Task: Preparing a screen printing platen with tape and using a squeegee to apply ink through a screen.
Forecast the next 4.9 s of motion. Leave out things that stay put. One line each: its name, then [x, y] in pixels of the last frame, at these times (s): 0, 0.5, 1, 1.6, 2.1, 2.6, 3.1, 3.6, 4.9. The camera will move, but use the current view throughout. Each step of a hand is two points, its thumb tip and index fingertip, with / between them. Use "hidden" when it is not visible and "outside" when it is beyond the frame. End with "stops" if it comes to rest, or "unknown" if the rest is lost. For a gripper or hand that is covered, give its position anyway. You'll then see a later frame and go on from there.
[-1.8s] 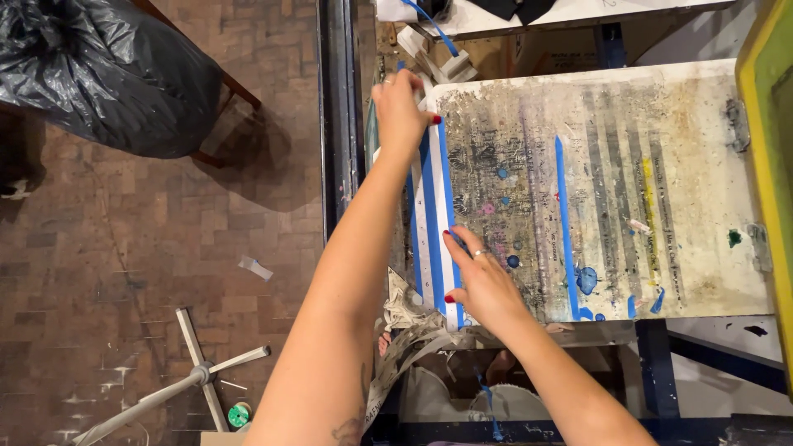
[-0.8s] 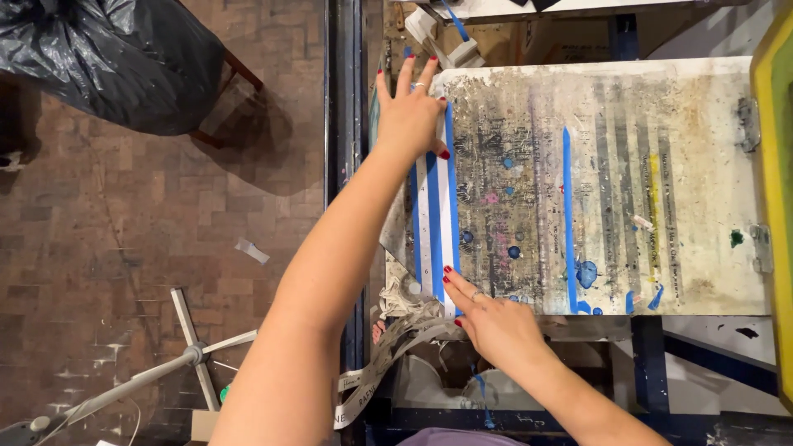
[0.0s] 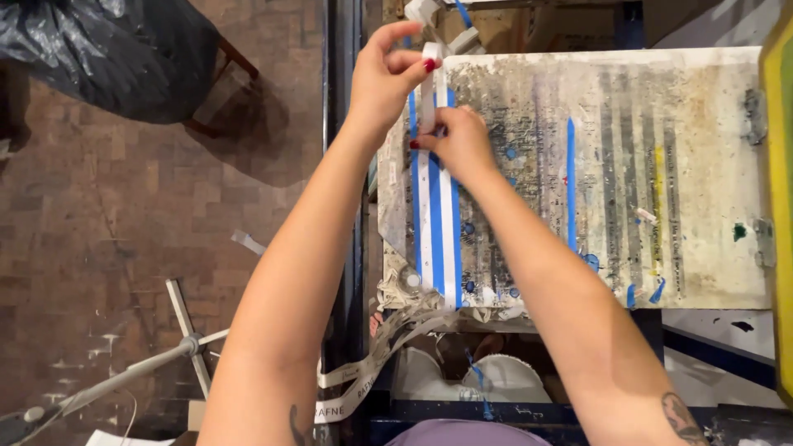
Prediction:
white ribbon strip: [424, 186] [445, 201] [421, 213] [422, 215] [422, 215] [422, 214] [425, 188] [430, 179] [431, 182]
left hand: [433, 66]/[417, 33] [411, 293]/[448, 303] [422, 328]/[442, 328] [426, 333]/[441, 330] [427, 332]/[441, 329] [424, 316]/[400, 283] [432, 120]/[438, 92] [433, 90]/[412, 26] [439, 127]/[430, 98]
right hand: [414, 146]/[425, 136] [437, 242]/[435, 232] [425, 269]/[432, 269] [426, 272]/[438, 270] [426, 270]/[438, 268] [428, 273]/[436, 266] [431, 271]/[435, 214] [435, 270]/[443, 201] [444, 269]/[428, 209]

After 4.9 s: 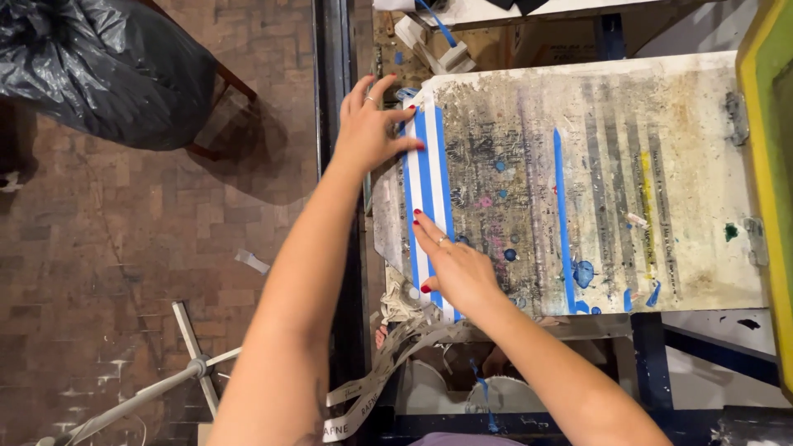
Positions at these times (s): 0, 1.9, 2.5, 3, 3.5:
yellow-green printing screen frame: [771, 173] [537, 225] [515, 265] [554, 251] [554, 251]
metal squeegee: hidden outside outside [757, 421] [762, 299]
left hand: [422, 145]/[413, 117] [246, 407]/[234, 374] [331, 337]/[334, 320] unknown
right hand: [434, 284]/[416, 224] [558, 404]/[522, 407] [679, 439]/[677, 422] [773, 443]/outside [733, 335]/[776, 294]

